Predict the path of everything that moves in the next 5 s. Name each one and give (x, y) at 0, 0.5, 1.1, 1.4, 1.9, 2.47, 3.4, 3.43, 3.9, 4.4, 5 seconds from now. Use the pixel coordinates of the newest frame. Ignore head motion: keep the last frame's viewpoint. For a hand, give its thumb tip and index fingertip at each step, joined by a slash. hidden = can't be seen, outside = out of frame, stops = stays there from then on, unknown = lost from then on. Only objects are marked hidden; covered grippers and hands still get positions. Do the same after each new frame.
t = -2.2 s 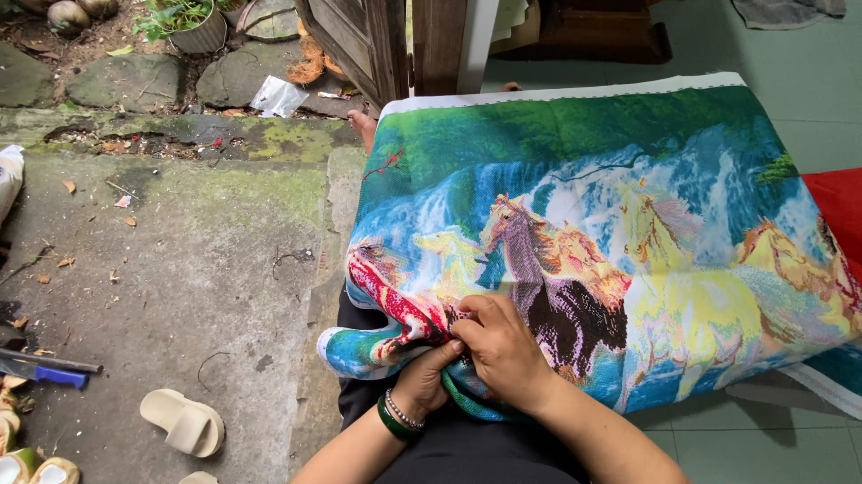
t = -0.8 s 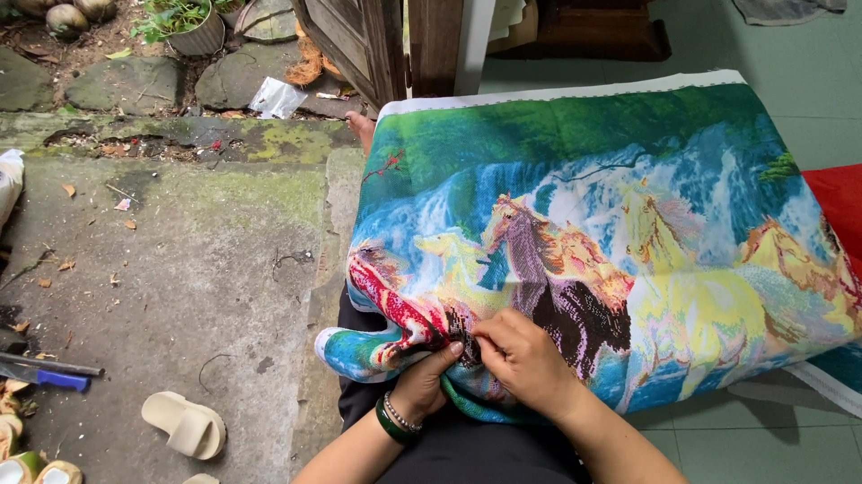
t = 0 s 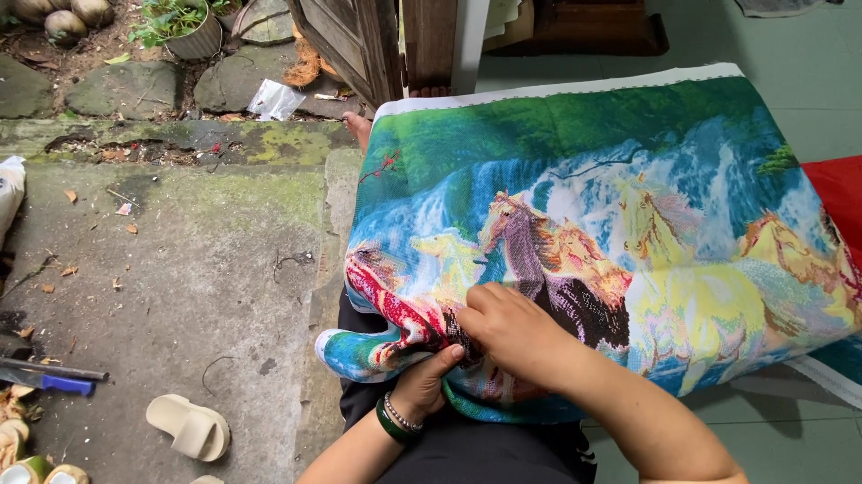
horse-print cross-stitch fabric: (576, 242) (575, 249) (575, 256) (574, 257) (575, 253) (571, 251) (576, 244) (575, 243) (585, 241) (611, 229) (611, 226)
needle with dark thread: (458, 319) (451, 329) (453, 335) (450, 331) (450, 335) (449, 345) (518, 414) (521, 417) (530, 338) (540, 262) (564, 261)
left hand: (460, 353)/(467, 328) (453, 351)/(462, 333) (448, 350)/(460, 339) (449, 349)/(459, 334) (455, 363)/(466, 342) (451, 354)/(465, 340) (450, 343)/(462, 326) (450, 343)/(462, 326) (449, 379)/(468, 372) (449, 455)/(470, 452) (515, 320)/(497, 257)
right hand: (478, 332)/(472, 324) (472, 336)/(473, 333) (466, 328)/(465, 334) (471, 326)/(455, 327) (476, 336)/(470, 332) (465, 359)/(461, 346) (532, 456)/(535, 445) (537, 457)/(538, 446) (548, 330)/(547, 334) (550, 247)/(545, 254) (585, 245)/(585, 238)

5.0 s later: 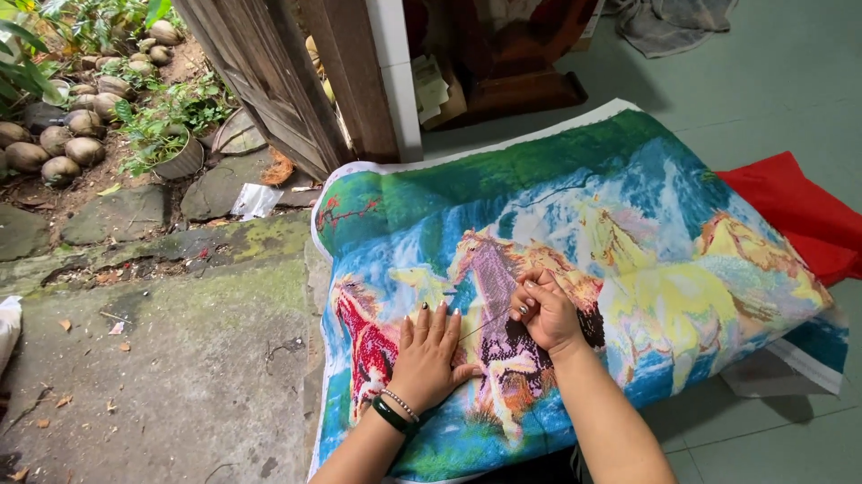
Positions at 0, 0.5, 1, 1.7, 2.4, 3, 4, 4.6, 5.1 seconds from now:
horse-print cross-stitch fabric: (550, 263) (549, 262) (537, 262) (533, 263) (532, 262) (541, 264) (536, 260) stops
needle with dark thread: (513, 304) (512, 305) (504, 306) (502, 306) (503, 305) (496, 309) (494, 306) (494, 308) (482, 306)
left hand: (482, 370)/(454, 312) (474, 373)/(445, 317) (439, 425)/(426, 383) (384, 427)/(393, 380) (363, 393)/(357, 362) (349, 386)/(329, 364) (314, 403)/(302, 396) (367, 370)/(341, 331) (453, 378)/(427, 327)
right hand: (528, 285)/(526, 279) (517, 287)/(514, 283) (515, 283)/(513, 279) (516, 281)/(511, 276) (516, 280)/(510, 274) (509, 281)/(505, 281) (508, 279)/(503, 278) (502, 286)/(499, 283) (492, 293)/(489, 295)

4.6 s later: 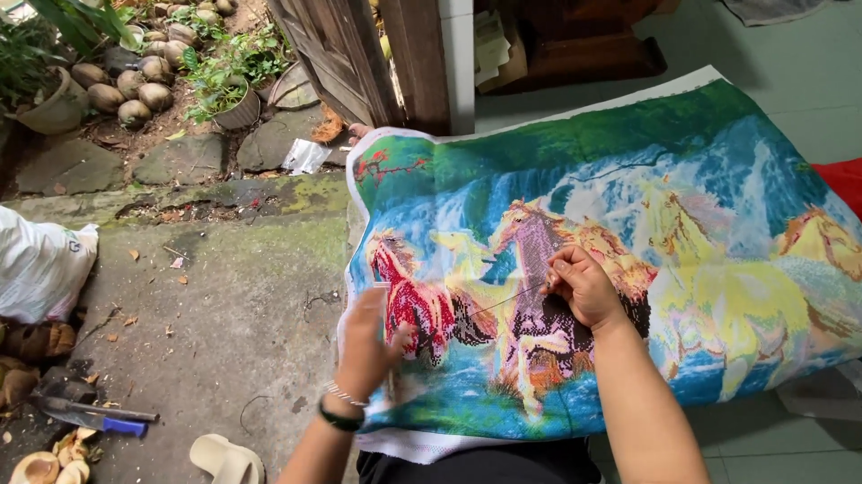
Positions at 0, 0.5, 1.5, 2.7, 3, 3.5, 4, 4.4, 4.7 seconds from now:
horse-print cross-stitch fabric: (595, 239) (596, 238) (597, 240) (579, 243) (576, 243) stops
needle with dark thread: (544, 284) (532, 280) (467, 293) (462, 380) (531, 328) (497, 295) (463, 322) (463, 332) (464, 331)
left hand: (411, 326)/(391, 285) (495, 347)/(472, 294) (397, 477)/(387, 473) (443, 326)/(458, 323) (448, 331)/(456, 318) (446, 336)/(460, 328) (448, 336)/(456, 326) (450, 338)/(458, 329) (453, 338)/(464, 333)
right hand: (556, 263)/(553, 260) (544, 269)/(541, 270) (474, 290)/(468, 293) (469, 384)/(464, 383) (556, 320)/(555, 316) (507, 307)/(499, 296) (473, 346)/(465, 321) (477, 342)/(470, 337) (477, 340)/(469, 333)

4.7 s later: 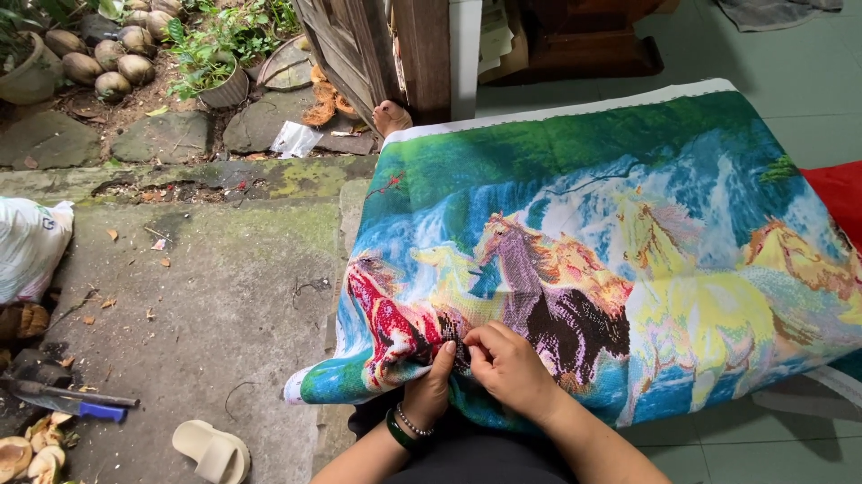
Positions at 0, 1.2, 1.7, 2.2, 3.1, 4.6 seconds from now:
left hand: (451, 346)/(462, 340) (447, 347)/(453, 332) (450, 347)/(454, 326) (449, 349)/(454, 336) (449, 351)/(449, 328) (449, 351)/(449, 329)

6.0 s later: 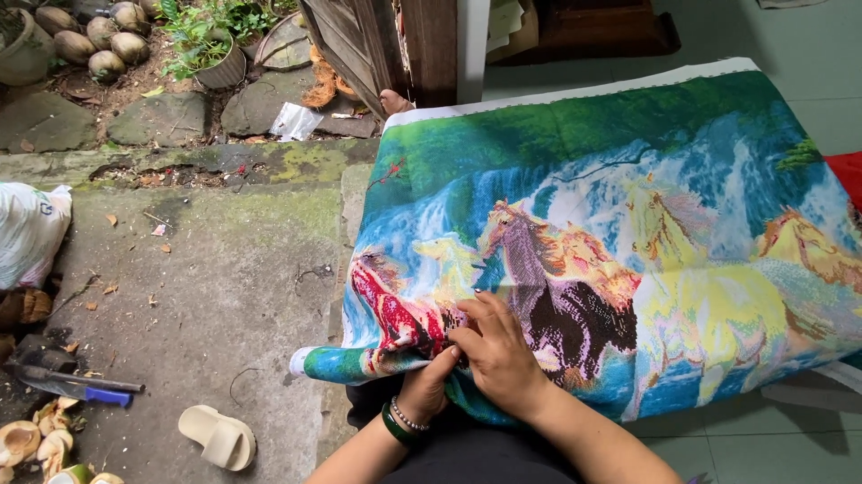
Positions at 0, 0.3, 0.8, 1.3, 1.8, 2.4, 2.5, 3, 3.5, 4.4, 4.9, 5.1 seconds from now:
needle with dark thread: (450, 332) (462, 372) (537, 310) (463, 334) (463, 334) (459, 337) (459, 337) (443, 327) (540, 326) (465, 335) stops
left hand: (457, 352)/(457, 323) (451, 342)/(464, 342) (452, 341)/(463, 327) (453, 344)/(454, 318) (453, 345)/(454, 319) (448, 340)/(465, 334) (450, 341)/(466, 331) (454, 349)/(465, 329) stops
right hand: (462, 338)/(452, 335) (482, 371)/(471, 368) (545, 313)/(544, 304) (472, 343)/(466, 338) (471, 338)/(466, 337) (470, 338)/(463, 338) (470, 338)/(463, 338) (458, 336)/(439, 325) (591, 322)/(591, 319) (475, 344)/(469, 339) stops

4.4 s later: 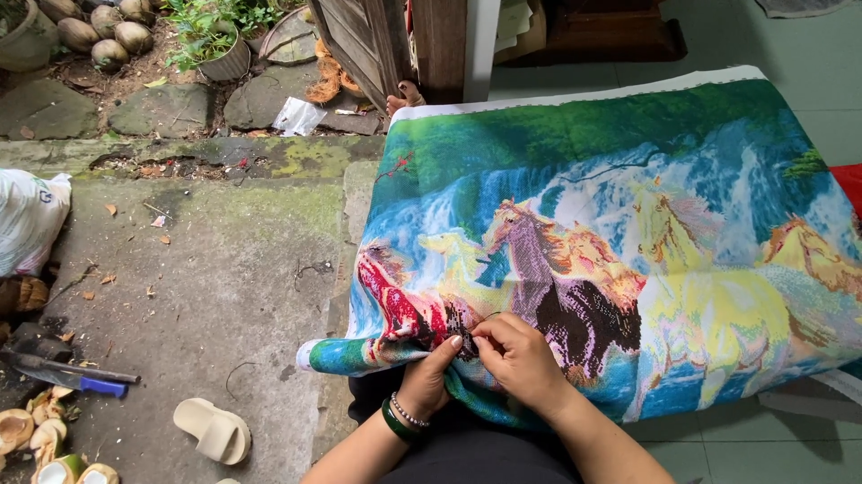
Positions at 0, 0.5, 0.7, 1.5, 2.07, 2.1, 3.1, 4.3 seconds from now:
needle with dark thread: (470, 333) (469, 334) (468, 334) (466, 335) (443, 337) (444, 342) (472, 334) (468, 338)
left hand: (457, 342)/(467, 325) (458, 342)/(467, 325) (455, 342)/(463, 327) (456, 342)/(469, 336) (458, 351)/(467, 341) (458, 351)/(468, 343) (459, 343)/(467, 328) (458, 345)/(471, 336)
right hand: (480, 343)/(473, 338) (479, 342)/(473, 337) (478, 338)/(473, 336) (478, 335)/(471, 336) (458, 342)/(449, 344) (460, 342)/(448, 344) (480, 343)/(474, 338) (480, 337)/(472, 340)

